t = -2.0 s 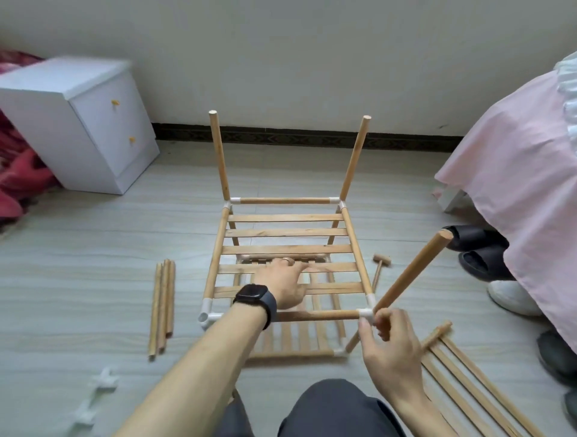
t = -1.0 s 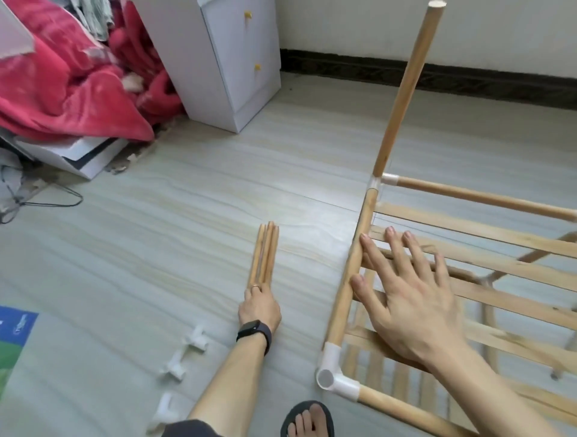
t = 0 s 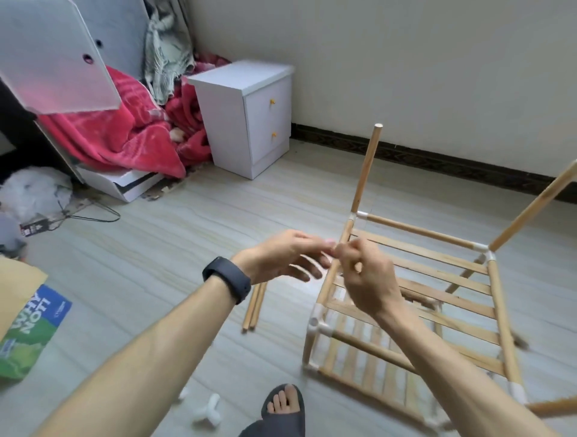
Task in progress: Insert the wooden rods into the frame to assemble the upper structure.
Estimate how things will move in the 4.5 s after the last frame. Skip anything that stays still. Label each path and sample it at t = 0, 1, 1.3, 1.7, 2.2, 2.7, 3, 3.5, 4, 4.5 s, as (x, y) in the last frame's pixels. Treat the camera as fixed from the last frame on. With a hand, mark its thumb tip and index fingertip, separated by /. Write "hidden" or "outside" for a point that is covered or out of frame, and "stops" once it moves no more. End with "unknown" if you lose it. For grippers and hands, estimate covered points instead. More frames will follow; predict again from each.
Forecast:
round wooden rod: (339, 250) (332, 278) (342, 277) (331, 290) (326, 290) (332, 289) (331, 289) (320, 274) stops
white plastic corner connector: (209, 412) (209, 412) (209, 412) (209, 412) (209, 412) (209, 412) (209, 412) (209, 412) (240, 365) (307, 176)
left hand: (334, 243)/(337, 256) (317, 299)/(324, 303) (298, 232)/(312, 245) (364, 229)/(343, 262) (350, 247)/(322, 261) (358, 238)/(336, 264) (358, 242)/(339, 264) (247, 373)/(235, 365) (240, 365)/(243, 354) (290, 172)/(294, 145)
right hand: (343, 245)/(343, 255) (297, 273)/(312, 297) (302, 305)/(311, 291) (337, 335)/(338, 294) (339, 337)/(333, 302) (339, 339)/(334, 308) (338, 338)/(333, 303) (332, 320)/(327, 292) (331, 322)/(328, 292) (327, 307)/(328, 281)

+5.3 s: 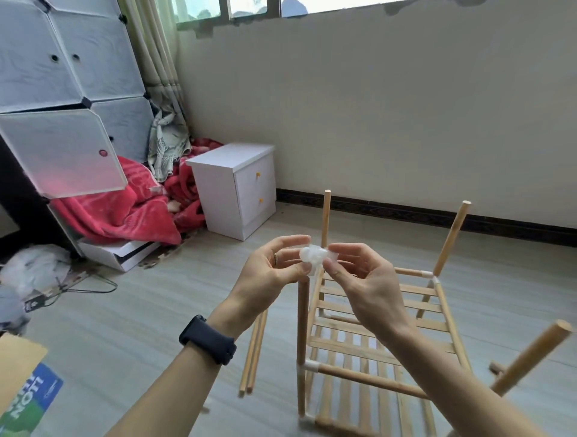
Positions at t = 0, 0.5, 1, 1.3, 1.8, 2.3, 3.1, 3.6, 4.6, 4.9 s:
white plastic corner connector: (315, 257) (306, 262) (310, 269) (307, 263) (303, 267) (306, 272) (305, 273) (297, 270) stops
left hand: (311, 263)/(308, 239) (289, 259)/(303, 250) (301, 267)/(299, 268) (305, 263)/(306, 248) (303, 261)/(314, 271) (304, 264)/(316, 275) (295, 292)/(310, 314) (290, 289)/(302, 315) (216, 413)/(211, 398) outside
right hand: (325, 264)/(328, 248) (318, 266)/(318, 248) (316, 260)/(319, 241) (319, 267)/(317, 243) (318, 268)/(314, 263) (321, 272)/(313, 269) (323, 269)/(314, 264) (314, 265)/(306, 266) (299, 341)/(294, 320) (294, 337)/(290, 314)

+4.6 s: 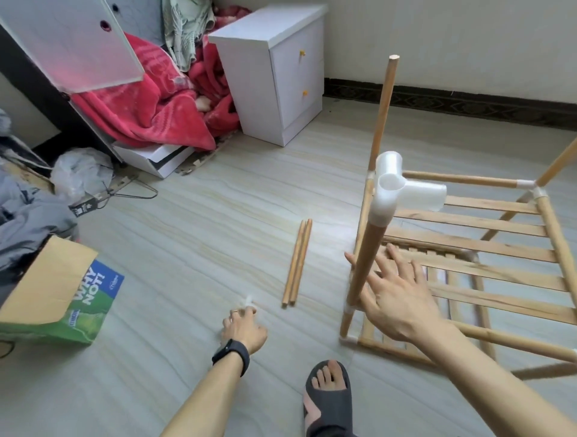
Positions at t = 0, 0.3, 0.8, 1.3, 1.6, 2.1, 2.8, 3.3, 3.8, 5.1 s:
round wooden rod: (366, 257) (366, 257) (366, 257) (366, 257) (366, 257) (366, 257) (366, 257) (366, 257) (366, 257) (422, 296)
white plastic corner connector: (395, 189) (395, 189) (395, 189) (395, 189) (395, 189) (395, 189) (395, 189) (395, 189) (395, 189) (476, 207)
white plastic corner connector: hidden (224, 363) (319, 335) outside hidden hidden hidden hidden outside outside
left hand: (259, 326)/(254, 310) (244, 360)/(238, 348) (323, 336)/(327, 326) outside outside unknown
right hand: (358, 277)/(350, 249) (351, 271)/(346, 242) (360, 270)/(358, 249) outside outside unknown

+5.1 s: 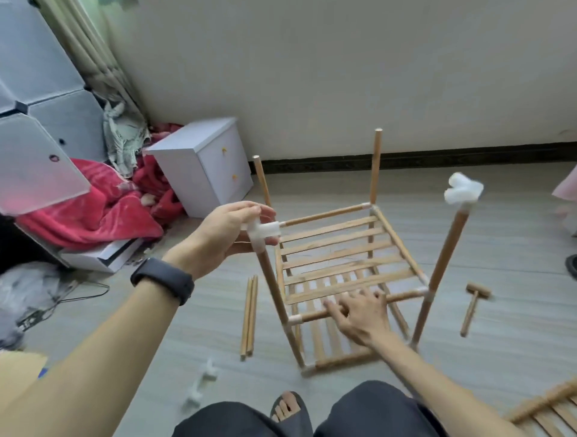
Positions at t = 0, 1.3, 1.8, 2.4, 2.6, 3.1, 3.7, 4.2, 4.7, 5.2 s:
wooden slatted rack frame: (343, 266) (353, 245) (364, 266) (375, 261) (367, 258) (368, 257) (352, 263) stops
round wooden rod: (272, 284) (287, 178) stops
white plastic corner connector: (260, 231) (291, 142) stops
white plastic corner connector: (209, 370) (209, 370) (209, 370) (209, 370) (209, 370) (209, 370) (209, 370) (222, 348) (222, 235) (250, 211)
left hand: (257, 208)/(273, 216) (272, 206)/(273, 212) (348, 255)/(351, 253) (289, 212)/(295, 214) (290, 227)/(291, 235) (299, 293)/(297, 289) (210, 379)/(208, 359) (219, 346)/(217, 352) (206, 232)/(218, 238) (241, 188)/(257, 194)
right hand: (330, 298)/(348, 320) (423, 268)/(422, 277) (375, 280)/(340, 313) (482, 265)/(472, 279) (480, 261)/(459, 270) (411, 304)/(418, 307) (287, 295)/(297, 289) (289, 296)/(301, 292) (285, 275)/(288, 271) (256, 195)/(255, 201)

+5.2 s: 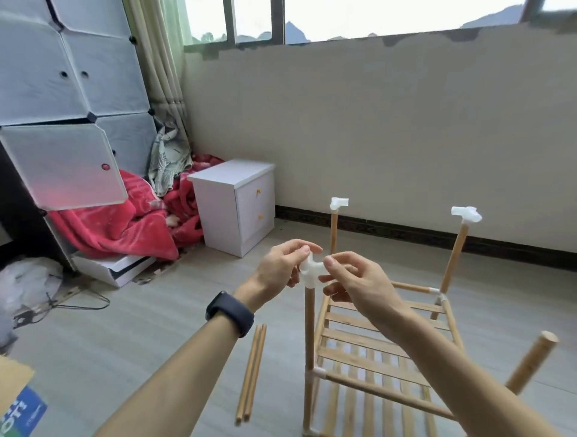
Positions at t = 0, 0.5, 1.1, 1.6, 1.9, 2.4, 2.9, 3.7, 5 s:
white plastic corner connector: outside outside outside outside outside outside outside (301, 415) (543, 313)
left hand: (307, 245)/(320, 254) (309, 260)/(320, 268) (308, 270)/(321, 279) (304, 269)/(320, 282) (239, 347)/(237, 353) outside/(189, 432) outside (299, 396)/(295, 426) (517, 358)/(505, 331)
right hand: (326, 258)/(321, 262) (328, 272)/(323, 275) (327, 277)/(325, 286) (330, 278)/(324, 287) (312, 338)/(320, 325) (300, 388)/(311, 344) (301, 392)/(312, 345) (308, 383)/(310, 346) (572, 309)/(535, 319)

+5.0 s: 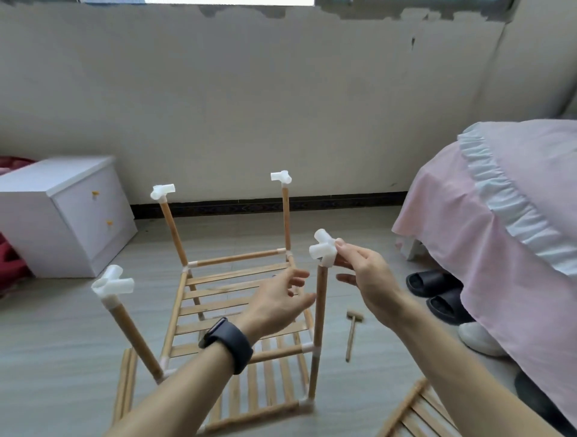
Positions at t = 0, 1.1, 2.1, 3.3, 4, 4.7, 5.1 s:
round wooden rod: (121, 386) (121, 386) (121, 386) (121, 386) (69, 375) (258, 243) (277, 276)
white plastic corner connector: (324, 249) (323, 252) (317, 263) stops
left hand: (316, 290)/(311, 271) (306, 260)/(310, 256) (227, 283)/(237, 272) outside (36, 398)/(35, 402) (118, 235)/(133, 237) (127, 263)/(135, 279)
right hand: (337, 240)/(319, 255) (319, 252)/(304, 287) (303, 298)/(309, 301) (144, 373)/(146, 347) (159, 388)/(158, 354) (225, 227)/(205, 245) (242, 268)/(223, 282)

